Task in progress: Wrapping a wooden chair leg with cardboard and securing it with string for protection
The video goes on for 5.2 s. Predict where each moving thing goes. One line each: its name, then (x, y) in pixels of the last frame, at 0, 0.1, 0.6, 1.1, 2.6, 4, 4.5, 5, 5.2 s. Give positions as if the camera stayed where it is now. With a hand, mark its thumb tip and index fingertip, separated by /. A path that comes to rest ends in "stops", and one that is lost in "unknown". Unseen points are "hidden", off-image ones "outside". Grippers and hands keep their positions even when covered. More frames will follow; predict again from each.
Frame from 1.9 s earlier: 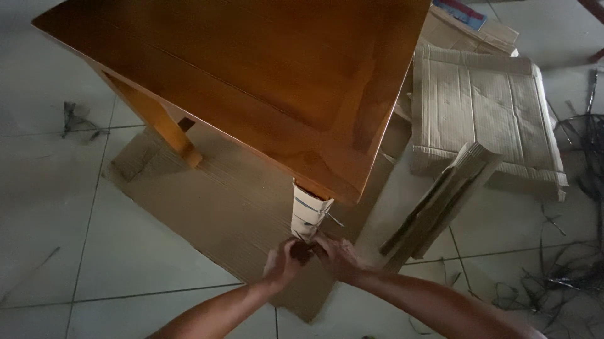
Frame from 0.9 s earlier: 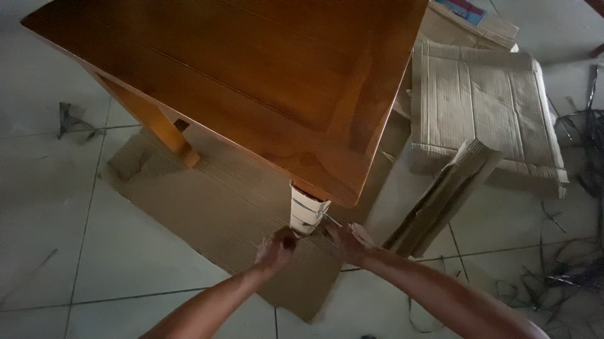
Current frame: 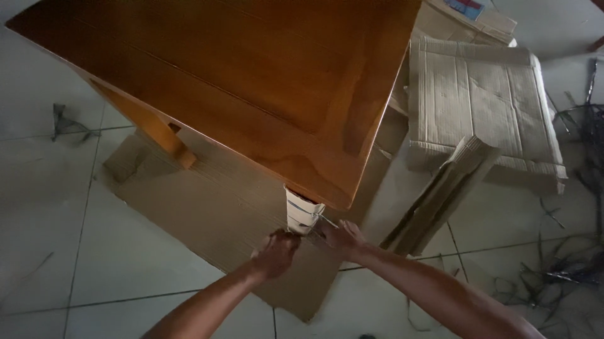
dark plastic string: (307, 234) (307, 235) (302, 235) (306, 246) (300, 242) (300, 235) stops
left hand: (292, 247)/(298, 247) (286, 246)/(296, 242) (289, 248)/(297, 245) (304, 249)/(304, 256) (297, 254)/(302, 249) (289, 233)/(296, 237) (297, 246)/(299, 245) (299, 244)/(299, 255) (297, 237)/(288, 233)
right hand: (311, 237)/(310, 225) (319, 236)/(325, 228) (324, 236)/(327, 233) (309, 255)/(313, 252) (309, 241)/(305, 236) (306, 248)/(305, 234) (305, 240)/(303, 239) (298, 241)/(298, 235) (302, 239)/(306, 237)

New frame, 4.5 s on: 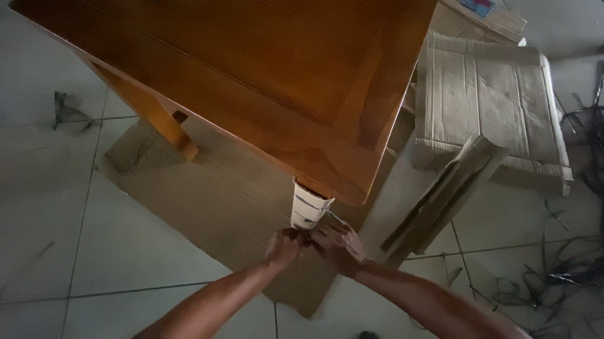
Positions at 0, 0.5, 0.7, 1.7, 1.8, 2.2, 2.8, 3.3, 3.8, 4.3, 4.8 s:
wooden chair: (264, 57) (264, 57) (264, 57) (264, 57) (264, 57) (264, 57) (264, 57) (264, 57) (264, 57) (264, 57) (276, 31)
dark plastic string: (309, 234) (309, 234) (308, 235) (317, 234) (317, 235) (317, 235) (314, 239) (314, 241) (312, 233) (309, 252) (309, 252)
left hand: (301, 244)/(303, 243) (305, 242)/(304, 253) (304, 235)/(295, 231) (296, 231)/(302, 235) (302, 229)/(301, 235) (303, 232)/(299, 239) (310, 243)/(308, 249) (309, 238)/(308, 245) (306, 235)/(307, 231) (265, 205)/(270, 200) (231, 176)/(226, 166)
right hand: (314, 239)/(312, 238) (305, 240)/(305, 234) (310, 237)/(313, 236) (323, 245)/(323, 225) (323, 243)/(324, 232) (325, 238)/(328, 239) (317, 251)/(313, 242) (311, 258)/(313, 248) (327, 261)/(327, 257) (353, 200)/(357, 175) (379, 216)/(376, 150)

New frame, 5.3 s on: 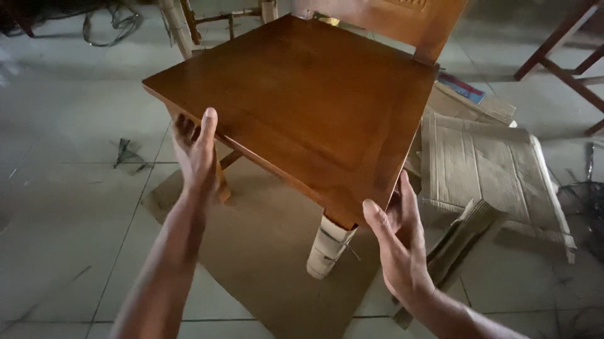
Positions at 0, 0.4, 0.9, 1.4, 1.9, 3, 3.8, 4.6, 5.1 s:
wooden chair: (311, 102) (308, 102) (309, 113) (314, 107) (315, 87) (335, 108) stops
curved cardboard strip: (462, 240) (462, 240) (462, 240) (462, 240) (462, 240) (462, 240) (527, 212) (526, 209) (484, 244)
large flat cardboard sheet: (278, 235) (278, 235) (281, 239) (289, 236) (306, 226) (340, 236) (320, 241) stops
left hand: (206, 115)/(194, 109) (218, 124)/(215, 110) (226, 163)/(209, 135) (222, 158)/(223, 161) (197, 191)/(199, 192) (227, 233)/(229, 223) (337, 311)/(339, 315) unknown
right hand: (370, 210)/(395, 168) (369, 208)/(399, 167) (392, 239)/(414, 184) (431, 193)/(429, 147) (455, 159)/(468, 140) (444, 155)/(462, 133) (464, 249)/(480, 237) (475, 233)/(481, 229) (475, 272)/(469, 276)

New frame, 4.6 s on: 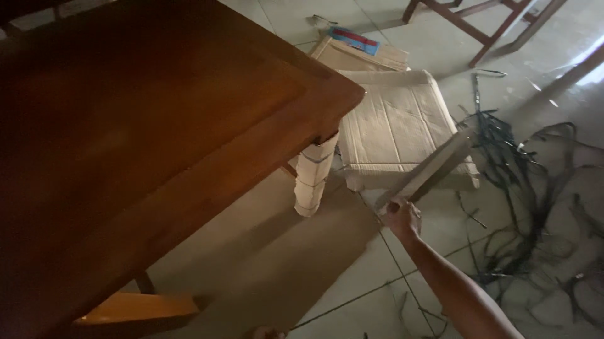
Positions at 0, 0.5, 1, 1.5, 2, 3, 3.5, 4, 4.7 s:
wooden chair: (142, 132) (142, 132) (142, 132) (142, 132) (142, 132) (142, 132) (142, 132) (142, 132) (111, 139)
curved cardboard strip: (425, 171) (391, 226) (326, 305) (288, 324) (215, 322) (114, 338) (116, 336) (119, 337) (135, 323)
large flat cardboard sheet: (250, 254) (250, 254) (250, 254) (250, 254) (250, 254) (250, 254) (250, 254) (250, 254) (233, 253)
right hand: (386, 208)/(391, 202) (388, 257)/(385, 260) outside outside outside/(231, 322) outside/(149, 310) outside/(148, 285) (194, 293)/(192, 264) (219, 200)/(235, 147)

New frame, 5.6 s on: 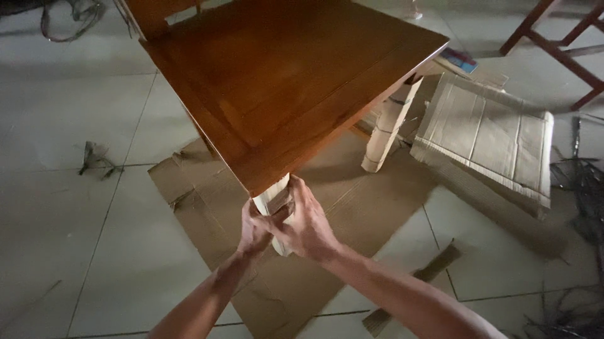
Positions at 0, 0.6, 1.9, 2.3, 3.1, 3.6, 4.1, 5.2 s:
curved cardboard strip: (276, 209) (285, 219) (281, 225) (279, 225) (286, 229) stops
large flat cardboard sheet: (307, 202) (282, 206) stops
dark plastic string: hidden hidden hidden hidden hidden hidden (444, 323) (425, 309)
left hand: (280, 206)/(278, 186) (285, 216)/(283, 203) (293, 248)/(265, 207) (285, 240)/(274, 211) (311, 300)/(302, 295) (386, 304)/(389, 290) (401, 323)/(407, 308) (411, 304)/(405, 310)
right hand: (258, 223)/(282, 172) (258, 217)/(274, 182) (273, 230)/(286, 194) (277, 237)/(290, 204) (337, 261)/(352, 227) (409, 326)/(415, 306) outside outside/(423, 331)

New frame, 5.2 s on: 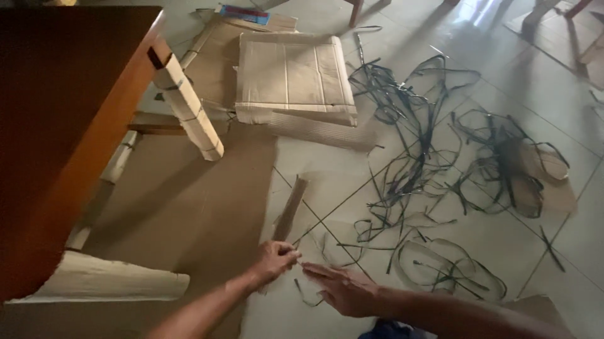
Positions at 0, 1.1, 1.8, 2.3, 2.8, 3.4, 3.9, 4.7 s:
curved cardboard strip: (109, 280) (109, 280) (109, 280) (109, 280) (110, 268) (99, 273) (71, 289) (61, 295)
dark plastic string: (304, 252) (287, 238) (268, 249) (271, 233) (126, 234) (102, 244) (74, 273) (46, 281)
left hand: (297, 254)/(295, 262) (288, 241)/(286, 242) (248, 246)/(248, 250) (192, 295)/(170, 302) (138, 249)/(67, 239) (133, 253)/(97, 236) (117, 276)/(73, 232) (27, 261)/(37, 260)
right hand: (326, 294)/(306, 272) (287, 247)/(288, 239) (286, 255)/(293, 257) (272, 237)/(277, 238) (129, 240)/(141, 243) (103, 253)/(106, 251) (26, 302)/(66, 264) (44, 295)/(82, 263)

